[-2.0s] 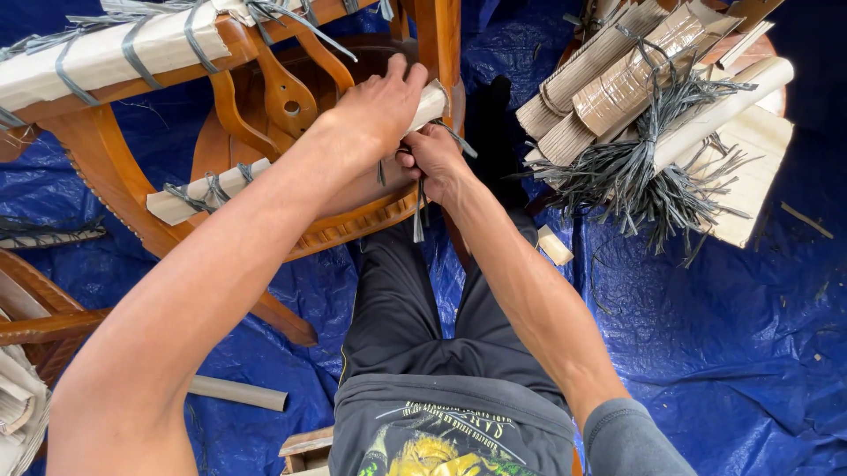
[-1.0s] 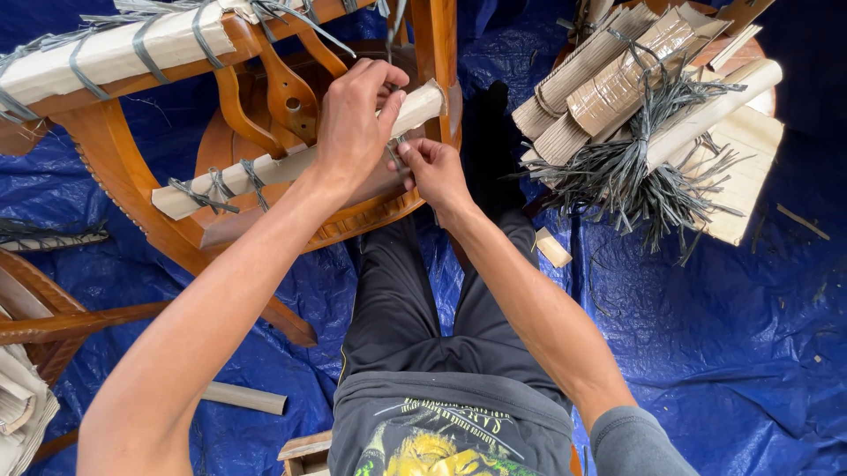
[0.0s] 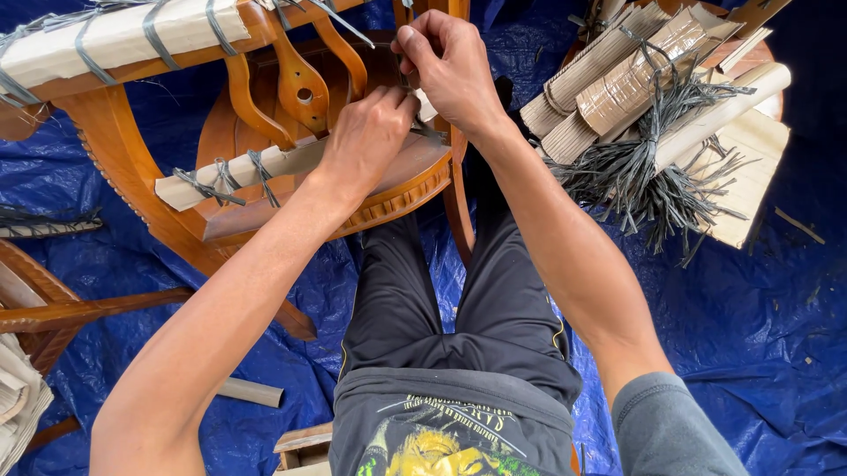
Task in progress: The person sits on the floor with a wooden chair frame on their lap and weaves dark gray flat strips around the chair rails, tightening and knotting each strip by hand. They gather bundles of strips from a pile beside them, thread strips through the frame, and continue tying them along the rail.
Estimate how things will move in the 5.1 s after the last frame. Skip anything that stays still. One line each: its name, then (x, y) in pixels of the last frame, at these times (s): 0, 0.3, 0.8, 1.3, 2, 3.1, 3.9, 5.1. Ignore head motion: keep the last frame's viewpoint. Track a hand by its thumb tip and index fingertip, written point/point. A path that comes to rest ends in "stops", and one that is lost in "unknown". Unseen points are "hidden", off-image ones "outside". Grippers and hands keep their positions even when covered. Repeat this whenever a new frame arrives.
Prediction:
dark gray flat strip: (408, 82) (421, 95) (420, 71) (408, 107) (421, 95) (435, 97) (433, 97) (416, 105)
left hand: (398, 116)/(407, 106) (386, 108)/(395, 92) (387, 109)/(393, 77) (405, 79)/(404, 72) (422, 96)/(420, 84) (408, 101)/(429, 73) (418, 87)/(419, 84) (403, 65)/(397, 71)
right hand: (403, 31)/(400, 50) (462, 113)/(447, 106) (398, 127)/(389, 128) (439, 144)/(447, 142) (417, 112)/(423, 105) (422, 100)/(418, 108) (430, 99)/(424, 102) (411, 117)/(423, 117)

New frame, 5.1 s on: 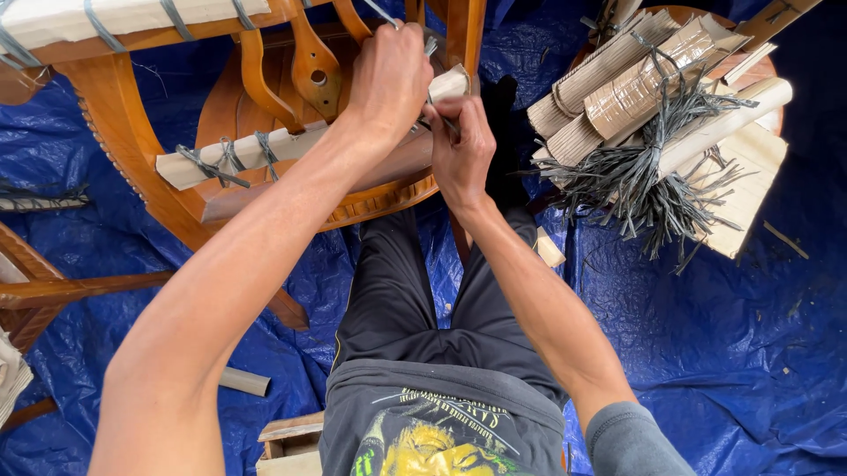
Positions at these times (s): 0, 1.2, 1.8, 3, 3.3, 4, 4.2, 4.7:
dark gray flat strip: (431, 100) (432, 118) (442, 90) (451, 79) (453, 84) (439, 102) (438, 103) (448, 114)
left hand: (420, 58)/(413, 64) (429, 80)/(420, 77) (432, 91)/(426, 88) (432, 73)/(439, 59) (436, 84)/(442, 65) (420, 98)/(434, 61) (421, 84)/(438, 84) (426, 103)/(430, 91)
right hand: (426, 112)/(439, 113) (433, 129)/(427, 116) (440, 84)/(443, 91) (440, 94)/(443, 105) (438, 102)/(447, 104) (433, 106)/(443, 93) (434, 101)/(446, 97) (438, 108)/(448, 105)

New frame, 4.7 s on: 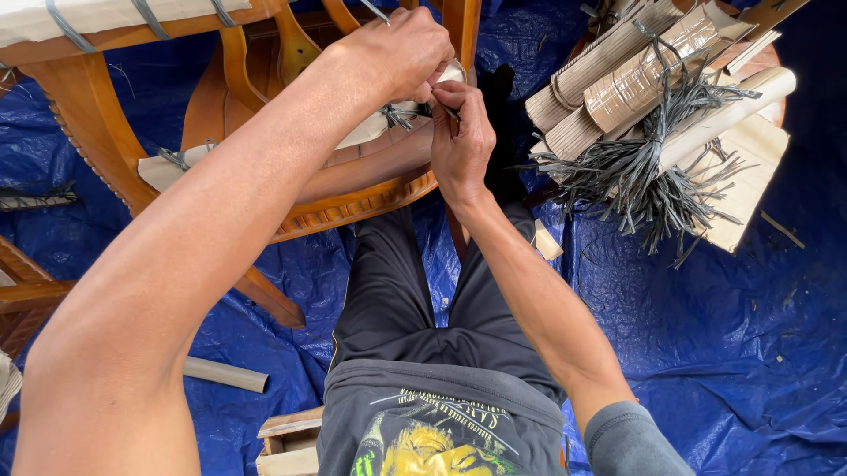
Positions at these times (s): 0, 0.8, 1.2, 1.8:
bundle of dark gray strips: (654, 136) (654, 136) (659, 125) (601, 206)
left hand: (419, 93)/(423, 80) (418, 182)/(428, 163) (420, 307)/(425, 290) (468, 258)/(466, 241)
right hand: (432, 99)/(443, 96) (585, 167)/(590, 166) (643, 127)/(689, 117) (604, 218)/(600, 220)

